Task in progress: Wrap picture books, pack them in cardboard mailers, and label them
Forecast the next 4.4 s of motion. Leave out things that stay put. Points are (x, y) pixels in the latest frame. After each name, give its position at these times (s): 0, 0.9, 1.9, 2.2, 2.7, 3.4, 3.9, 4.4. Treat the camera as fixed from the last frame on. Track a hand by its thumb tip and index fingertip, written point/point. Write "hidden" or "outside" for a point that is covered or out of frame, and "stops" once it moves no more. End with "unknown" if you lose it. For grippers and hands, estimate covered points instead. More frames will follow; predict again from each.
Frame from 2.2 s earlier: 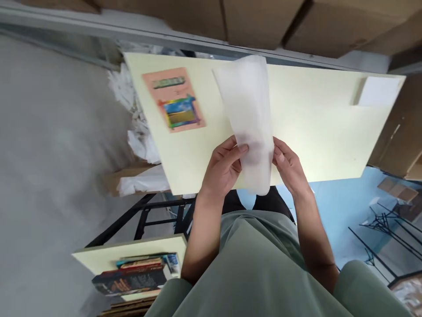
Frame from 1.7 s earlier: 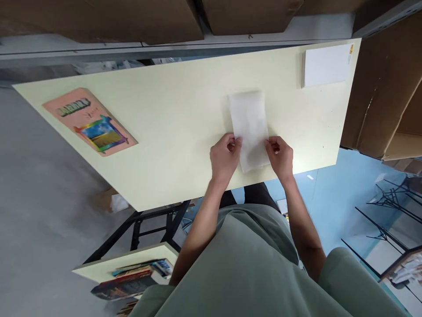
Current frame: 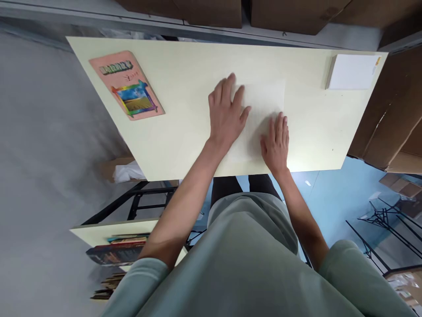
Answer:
white translucent wrapping sheet: (254, 119) (244, 132) (250, 129) (250, 129) (250, 129) (250, 126) (235, 122) (237, 124)
pink picture book: (128, 85) (128, 85) (115, 92) (225, 132) (232, 130) (231, 130) (226, 127) (226, 127)
left hand: (261, 108)/(250, 94) (215, 137)/(215, 142) (106, 112)/(124, 125) (209, 144)/(212, 146) (217, 143)/(220, 142) (224, 137)/(218, 133) (227, 136)/(225, 138) (230, 138)/(229, 140)
right hand: (263, 136)/(268, 118) (243, 142)/(248, 121) (153, 122)/(160, 106) (231, 142)/(237, 141) (262, 135)/(265, 133) (263, 131)/(263, 132) (233, 138)/(231, 139) (242, 140)/(236, 130)

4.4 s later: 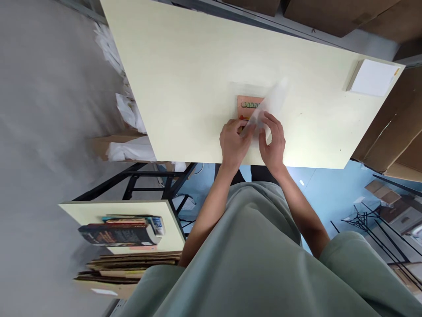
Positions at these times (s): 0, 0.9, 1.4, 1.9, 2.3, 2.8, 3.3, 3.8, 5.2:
white translucent wrapping sheet: (258, 113) (247, 115) (257, 117) (269, 122) (271, 135) (264, 136) (265, 134) (261, 133) (141, 58)
pink picture book: (250, 114) (249, 117) (257, 120) (267, 127) (272, 138) (267, 139) (266, 136) (259, 135) (141, 59)
left hand: (250, 125)/(249, 128) (230, 134)/(228, 123) (248, 120)/(240, 117) (258, 128)/(260, 126) (261, 134)/(262, 138) (260, 148)/(263, 151) (264, 145)/(265, 144) (260, 132)/(261, 133) (91, 205)/(86, 197)
right hand: (265, 128)/(260, 118) (254, 118)/(259, 120) (266, 124)/(267, 121) (277, 132)/(288, 102) (280, 132)/(270, 128) (274, 147)/(271, 150) (271, 135)/(271, 141) (263, 135)/(258, 132) (86, 191)/(92, 167)

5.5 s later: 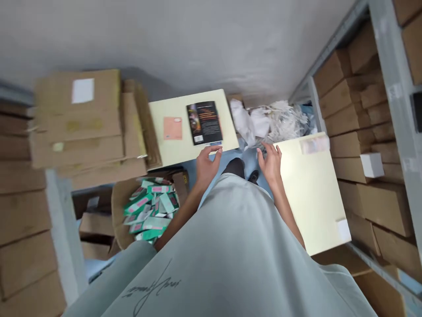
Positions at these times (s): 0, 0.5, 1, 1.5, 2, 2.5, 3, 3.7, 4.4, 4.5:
cardboard mailer box with white label: (80, 106) (80, 106) (80, 106) (51, 111) (74, 136) (186, 147) (295, 196) (331, 214) (341, 226) (344, 226)
left hand: (220, 150)/(222, 150) (101, 162)/(105, 161) (108, 155)/(105, 149) (103, 150)/(102, 152) (64, 153)/(75, 151) unknown
right hand: (259, 149)/(259, 144) (119, 162)/(128, 153) (102, 140)/(103, 141) (99, 140)/(95, 141) (89, 179)/(96, 181) (236, 179)/(242, 178) (307, 231)/(308, 228) (316, 234)/(315, 231) (317, 245)/(309, 237) (322, 246)/(313, 238)

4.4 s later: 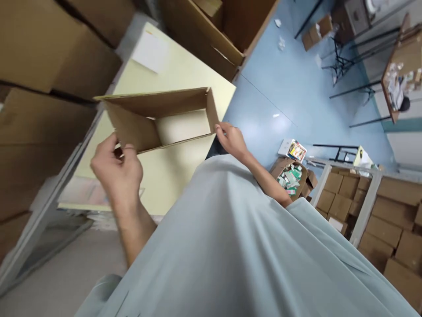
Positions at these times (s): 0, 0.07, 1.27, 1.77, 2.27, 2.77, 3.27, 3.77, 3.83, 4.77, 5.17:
cardboard mailer box with white label: (162, 121) (159, 120) (121, 134) (128, 137) (119, 133) (122, 132) (124, 132) (135, 136) (143, 140) (133, 146) (114, 135)
right hand: (214, 124)/(214, 135) (209, 120)/(212, 132) (157, 134)/(161, 127) (139, 118)/(134, 98) (129, 99)/(132, 101) (129, 101)/(134, 100) (132, 106)/(136, 99) (134, 107)/(141, 103) (142, 111)/(149, 107) (141, 124)/(148, 122) (118, 103)/(128, 100)

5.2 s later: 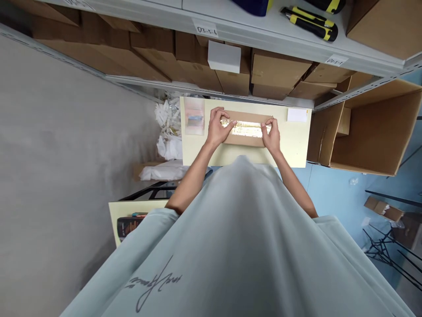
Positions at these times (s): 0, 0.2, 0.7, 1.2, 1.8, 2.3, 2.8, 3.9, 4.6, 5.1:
cardboard mailer box with white label: (245, 129) (241, 142) (241, 140) (244, 138) (247, 138) (237, 144) stops
orange and blue tape dispenser: (252, 7) (252, 7) (252, 7) (252, 7) (252, 7) (252, 7) outside (244, 134) (242, 144) (262, 151)
left hand: (239, 121)/(228, 119) (233, 134)/(224, 133) (230, 125)/(225, 121) (234, 130)/(227, 124) (241, 131)/(234, 120) (236, 61)/(233, 43) (227, 9)/outside (218, 132)/(219, 120) (228, 129)/(231, 130) (206, 128)/(206, 129)
right hand: (263, 124)/(265, 125) (259, 137)/(261, 138) (257, 129)/(259, 127) (260, 133)/(262, 131) (260, 135)/(265, 131) (258, 52)/(261, 30) outside (238, 148)/(238, 139) (244, 155)/(244, 146) (262, 158)/(269, 157)

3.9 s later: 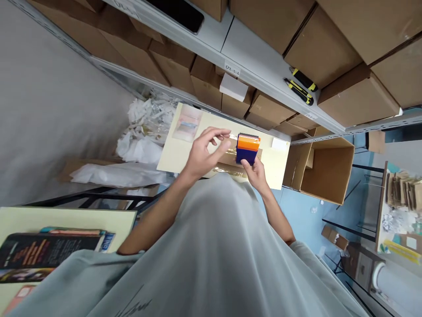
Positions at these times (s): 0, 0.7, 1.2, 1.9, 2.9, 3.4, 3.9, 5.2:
cardboard mailer box with white label: (229, 157) (229, 157) (229, 157) (229, 157) (239, 152) (240, 154) (239, 154) (233, 156)
orange and blue tape dispenser: (247, 150) (243, 159) (257, 169) (253, 158) (247, 159) (273, 166) (273, 166) (260, 60)
left hand: (232, 143)/(232, 135) (239, 143)/(240, 145) (213, 139)/(211, 140) (211, 146)/(211, 146) (223, 148)/(220, 148) (221, 149)/(217, 148) (221, 148)/(218, 149) (261, 76)/(256, 53)
right hand: (241, 159)/(238, 153) (241, 168)/(240, 161) (254, 173)/(258, 174) (244, 158)/(257, 160) (246, 158)/(256, 162) (274, 167)/(285, 171) (267, 167)/(271, 168) (267, 67)/(268, 55)

